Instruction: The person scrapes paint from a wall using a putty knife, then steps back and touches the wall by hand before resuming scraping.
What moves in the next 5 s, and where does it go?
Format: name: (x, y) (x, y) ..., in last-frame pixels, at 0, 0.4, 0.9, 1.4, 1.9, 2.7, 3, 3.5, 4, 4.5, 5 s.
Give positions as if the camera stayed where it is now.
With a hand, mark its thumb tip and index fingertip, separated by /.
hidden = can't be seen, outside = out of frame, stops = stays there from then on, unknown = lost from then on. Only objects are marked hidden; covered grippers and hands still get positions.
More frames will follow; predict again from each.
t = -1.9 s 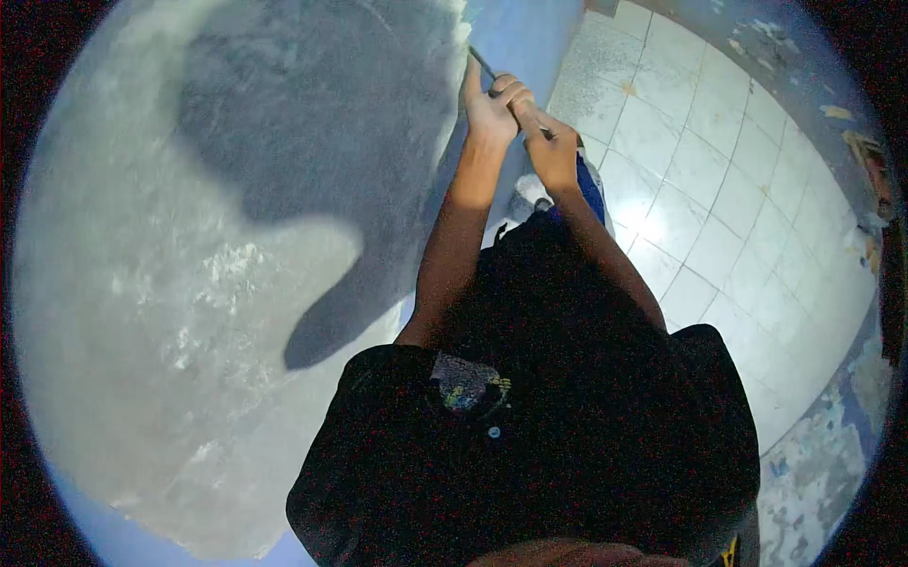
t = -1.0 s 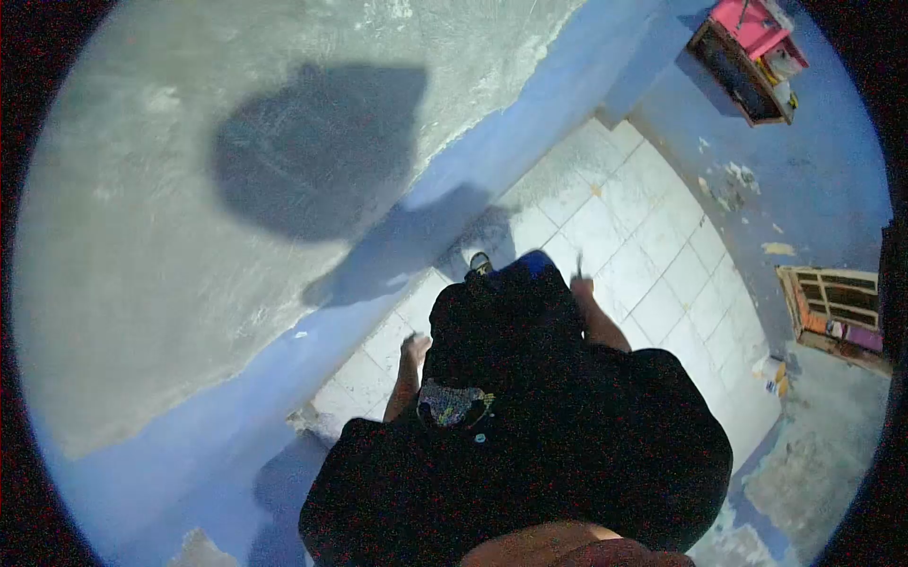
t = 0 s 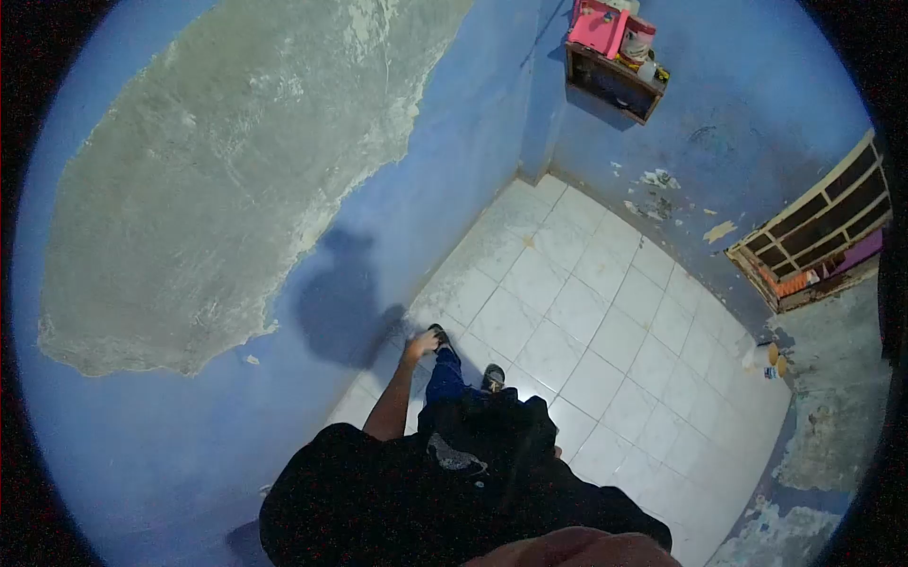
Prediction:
metal putty knife with dark handle: (544, 371) (542, 378) (533, 366) (537, 405) (474, 299) (449, 153) (434, 141) (410, 142) (409, 151) (408, 140) (405, 142)
left hand: (425, 337)/(433, 336) (393, 423)/(400, 425) (392, 406)/(398, 406) (378, 360)/(382, 365) (344, 369)/(353, 378) (344, 98)/(396, 92) (355, 94)/(402, 97) (397, 135)/(414, 155) (403, 135)/(413, 136) (399, 135)/(408, 136) (398, 135)/(404, 138)
right hand: (547, 429)/(544, 439) (535, 384)/(538, 392) (528, 367)/(530, 374) (540, 402)/(536, 412) (470, 303)/(471, 311) (455, 157)/(449, 166) (444, 142)/(438, 152) (420, 153)/(416, 158) (410, 158)/(411, 160) stops

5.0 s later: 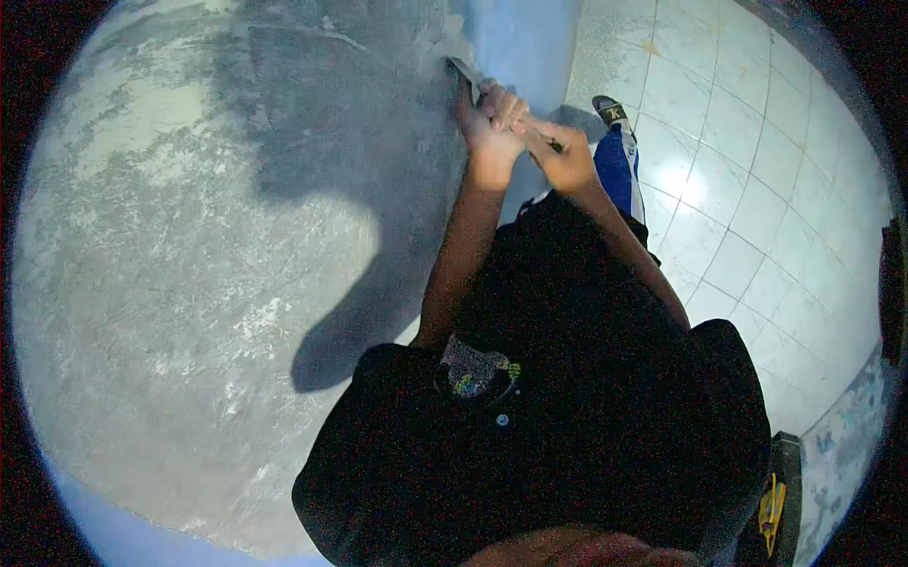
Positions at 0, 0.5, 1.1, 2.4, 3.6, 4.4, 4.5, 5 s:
metal putty knife with dark handle: (482, 94) (487, 80) (490, 78) (477, 81) (481, 74) (478, 81) (485, 70) (481, 71)
left hand: (456, 76)/(478, 90) (460, 66)/(483, 84) (461, 69)/(487, 83) (446, 58)/(471, 75) (449, 54)/(477, 73) (447, 59)/(475, 81) (455, 53)/(480, 74) (453, 50)/(480, 70)
right hand: (520, 127)/(514, 117) (526, 122)/(520, 115) (530, 117)/(522, 112) (521, 108)/(517, 114) (525, 106)/(518, 101) (526, 112)/(515, 107) (530, 101)/(520, 99) (525, 104)/(517, 98)

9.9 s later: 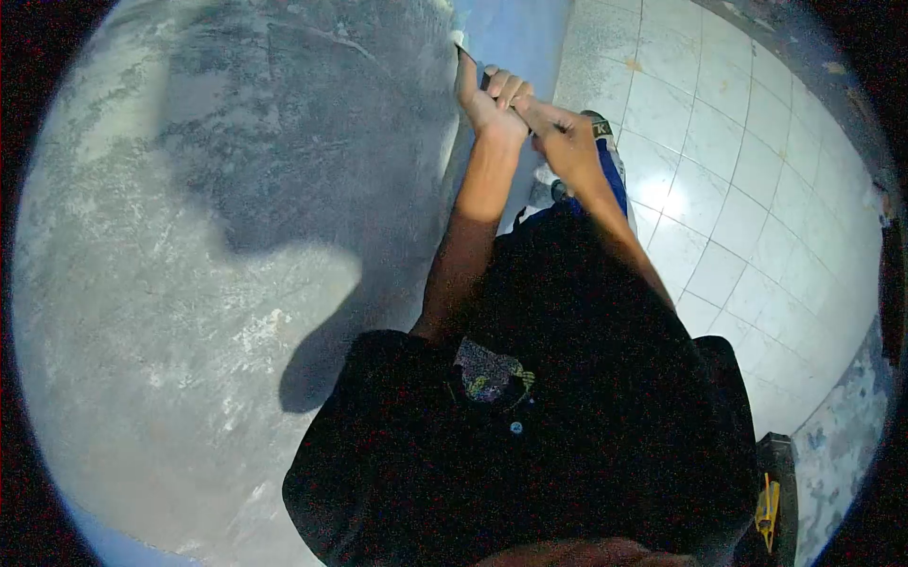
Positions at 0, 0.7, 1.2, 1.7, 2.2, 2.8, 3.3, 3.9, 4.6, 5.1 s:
metal putty knife with dark handle: (487, 82) (484, 72) (483, 79) (494, 64) (489, 65) (492, 57) (482, 64) (478, 59) (483, 38) (532, 94)
left hand: (456, 54)/(488, 73) (454, 45)/(486, 66) (455, 56)/(480, 74) (465, 51)/(492, 64) (461, 58)/(489, 64) (464, 40)/(489, 54) (460, 42)/(482, 61) (458, 36)/(478, 55) (462, 30)/(489, 46) (484, 158)/(502, 158)
right hand: (526, 114)/(520, 117) (530, 102)/(524, 101) (528, 107)/(520, 105) (530, 100)/(526, 108) (528, 97)/(524, 103) (531, 96)/(523, 95) (527, 92)/(519, 92) (525, 88)/(521, 91) (524, 77)/(522, 86) (532, 106)/(532, 88)

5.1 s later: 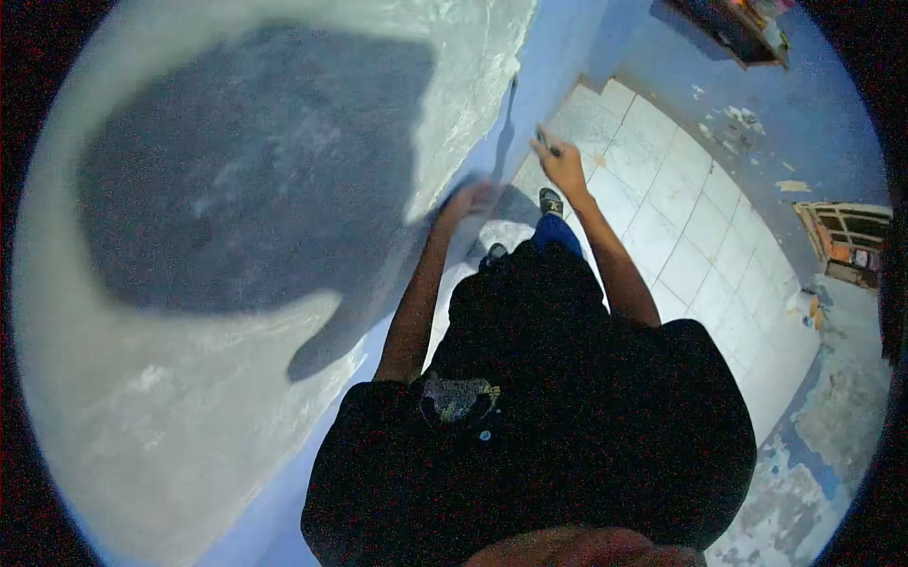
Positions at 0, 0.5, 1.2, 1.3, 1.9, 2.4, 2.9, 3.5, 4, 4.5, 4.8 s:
metal putty knife with dark handle: (542, 137) (631, 291) (646, 357) (645, 359) (634, 377) (633, 392) (635, 395) (598, 319) (574, 254) (477, 220) (511, 233)
left hand: (480, 178)/(490, 186) (458, 378)/(461, 378) (524, 375)/(523, 365) (511, 397)/(512, 390) (484, 460)/(487, 450) (526, 488)/(529, 485) (502, 407)/(506, 403) (474, 429)/(473, 420) (374, 400)/(347, 399) (305, 321)/(271, 326) (456, 260)/(455, 243)
right hand: (540, 146)/(543, 134) (621, 294)/(625, 295) (641, 361)/(643, 367) (640, 375)/(642, 381) (632, 384)/(636, 390) (624, 401)/(628, 402) (634, 406)/(636, 406) (596, 332)/(602, 331) (573, 260)/(573, 260) (479, 233)/(483, 216) (528, 255)/(518, 247)

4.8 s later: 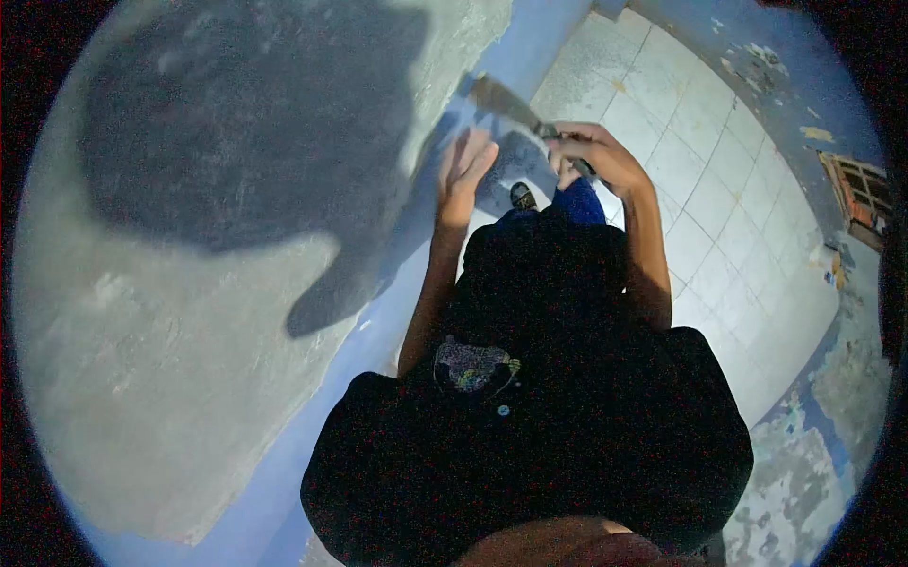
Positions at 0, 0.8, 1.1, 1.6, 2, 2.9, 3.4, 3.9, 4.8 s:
metal putty knife with dark handle: (533, 122) (530, 97) (536, 105) (523, 113) (505, 128) (510, 98) (501, 94) stops
left hand: (472, 150)/(470, 136) (497, 55)/(537, 65) (491, 73)/(527, 73) (475, 91)/(497, 83) (464, 92)/(485, 89) (489, 62)/(506, 68) (482, 63)/(496, 74) stops
right hand: (555, 144)/(543, 139) (621, 91)/(597, 89) (565, 142)/(555, 148) (547, 137)/(542, 137) (523, 147)/(518, 146) (524, 116)/(527, 113) (513, 121)/(517, 104) (508, 121)/(513, 105) (514, 110)/(515, 105)

